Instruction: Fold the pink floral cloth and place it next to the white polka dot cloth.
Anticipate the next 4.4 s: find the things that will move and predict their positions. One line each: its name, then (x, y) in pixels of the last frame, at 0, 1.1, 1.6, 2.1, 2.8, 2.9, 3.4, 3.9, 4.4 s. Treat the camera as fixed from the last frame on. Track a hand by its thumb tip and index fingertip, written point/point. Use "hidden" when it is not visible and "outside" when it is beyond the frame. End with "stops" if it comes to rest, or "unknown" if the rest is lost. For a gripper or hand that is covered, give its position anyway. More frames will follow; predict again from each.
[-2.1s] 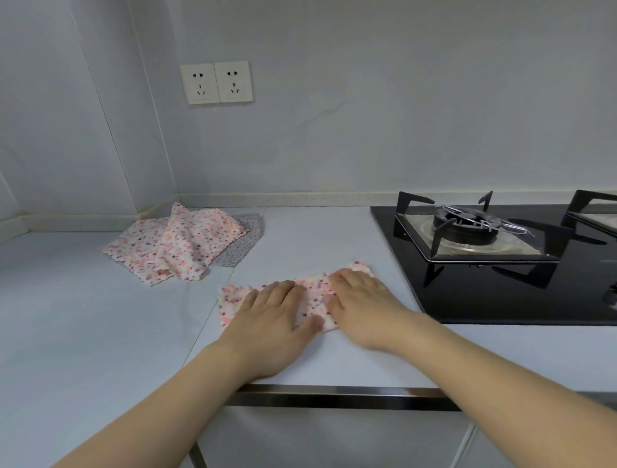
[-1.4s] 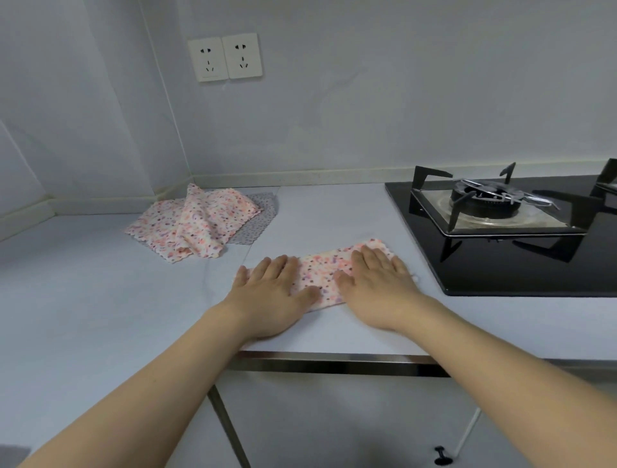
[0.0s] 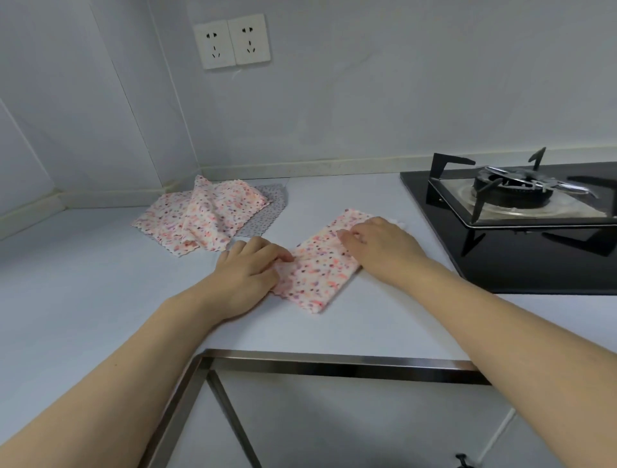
pink floral cloth: (324, 262) (329, 304) (340, 302) (319, 262) (333, 268) (337, 260) (327, 263) (325, 271) (321, 237)
left hand: (279, 270)/(298, 259) (270, 363)/(276, 353) (292, 349)/(285, 350) (289, 236)/(279, 251) (329, 240)/(305, 247) (368, 269)/(329, 272) (321, 291)/(325, 283) (292, 266)/(288, 271) (301, 204)/(296, 214)
right hand: (346, 230)/(353, 235) (378, 380)/(368, 360) (366, 323)/(366, 321) (347, 229)/(350, 238) (342, 244)/(345, 247) (343, 235)/(343, 242) (342, 244)/(334, 243) (338, 243)/(333, 224) (349, 189)/(348, 195)

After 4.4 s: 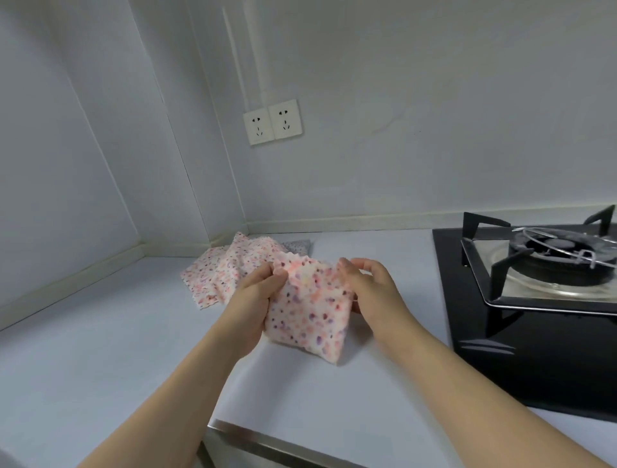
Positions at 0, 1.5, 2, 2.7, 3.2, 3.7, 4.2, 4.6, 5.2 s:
pink floral cloth: (308, 307) (312, 297) (311, 310) (329, 310) (335, 320) (428, 220) outside outside outside
left hand: (291, 273)/(286, 282) (287, 290)/(285, 298) (287, 279)/(283, 271) (297, 271)/(296, 290) (301, 281)/(302, 298) (377, 147)/(382, 171) outside outside outside
right hand: (337, 261)/(342, 264) (332, 261)/(331, 269) (329, 262)/(328, 268) (351, 264)/(354, 278) (350, 272)/(355, 292) (462, 133)/(464, 157) outside outside unknown

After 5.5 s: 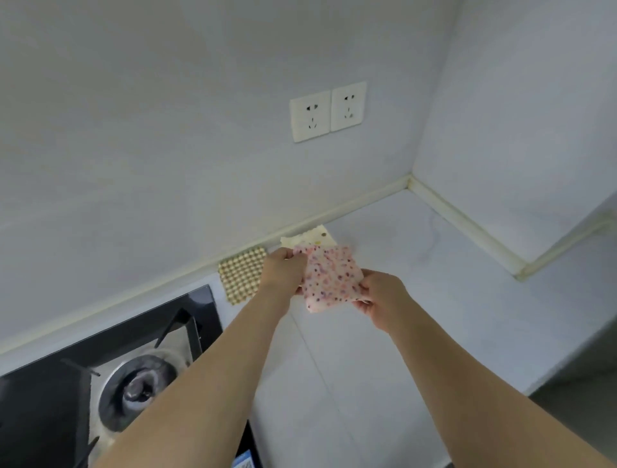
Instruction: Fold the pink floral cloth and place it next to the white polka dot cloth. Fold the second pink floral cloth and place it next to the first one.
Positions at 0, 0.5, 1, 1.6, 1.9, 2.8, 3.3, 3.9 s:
pink floral cloth: (330, 277) (364, 223) (360, 230) (360, 230) (360, 230) hidden hidden hidden
left hand: (301, 259)/(303, 261) (341, 209)/(343, 211) (336, 217)/(331, 211) (153, 307)/(151, 279) outside outside outside outside
right hand: (366, 292)/(350, 276) (400, 212)/(398, 204) (378, 231)/(374, 224) (216, 316)/(215, 298) (72, 383)/(80, 347) outside outside outside

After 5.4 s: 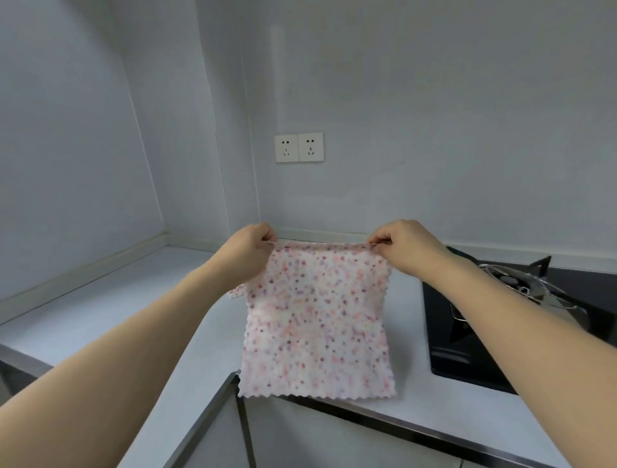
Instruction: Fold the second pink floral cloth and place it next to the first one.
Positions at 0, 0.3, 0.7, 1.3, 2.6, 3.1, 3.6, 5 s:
pink floral cloth: (317, 320) (310, 325) (314, 334) (314, 328) (329, 324) (334, 322) (329, 323) (318, 320)
left hand: (263, 241)/(271, 246) (266, 285)/(274, 285) (260, 341)/(267, 343) (266, 333)/(263, 339) (286, 292)/(280, 303) (317, 305)/(323, 300) (321, 331)/(307, 301) (302, 319)/(294, 299)
right hand: (378, 243)/(364, 244) (362, 290)/(347, 289) (367, 334)/(359, 335) (336, 363)/(339, 343) (371, 304)/(381, 317) (351, 309)/(355, 302) (348, 315)/(356, 298) (341, 314)/(347, 309)

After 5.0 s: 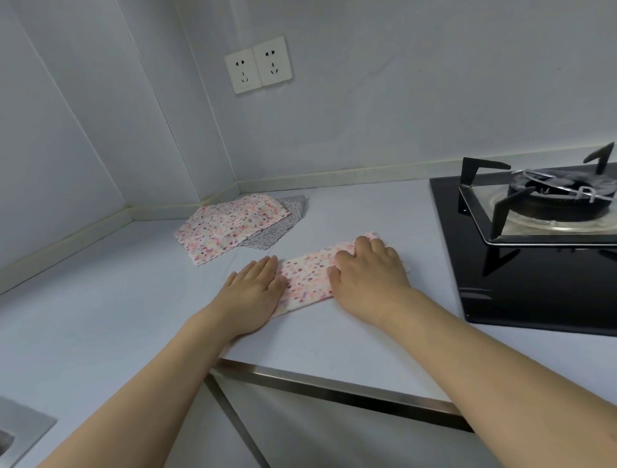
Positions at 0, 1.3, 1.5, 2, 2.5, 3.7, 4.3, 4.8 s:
pink floral cloth: (310, 277) (307, 311) (303, 322) (298, 343) (327, 292) (335, 290) (325, 289) (336, 276)
left hand: (283, 277)/(273, 255) (258, 390)/(275, 319) (261, 382)/(277, 335) (260, 333)/(244, 349) (295, 268)/(289, 280) (378, 326)/(328, 310) (303, 267)/(300, 261) (306, 233)/(310, 251)
right hand: (332, 263)/(342, 256) (303, 405)/(311, 322) (311, 395)/(318, 355) (334, 329)/(372, 357) (353, 265)/(373, 274) (355, 262)/(367, 262) (347, 256)/(355, 250) (363, 222)/(360, 249)

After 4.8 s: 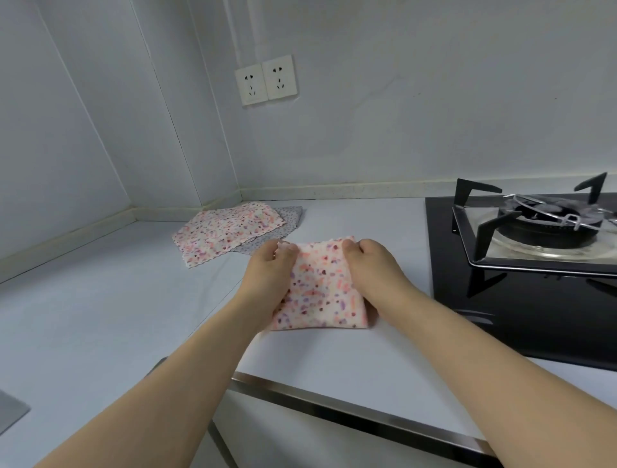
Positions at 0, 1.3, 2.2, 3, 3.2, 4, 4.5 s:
pink floral cloth: (318, 287) (332, 196) outside hidden hidden outside outside
left hand: (292, 242)/(295, 260) (310, 195)/(306, 216) outside outside outside outside outside
right hand: (348, 234)/(344, 261) (379, 192)/(373, 215) outside unknown

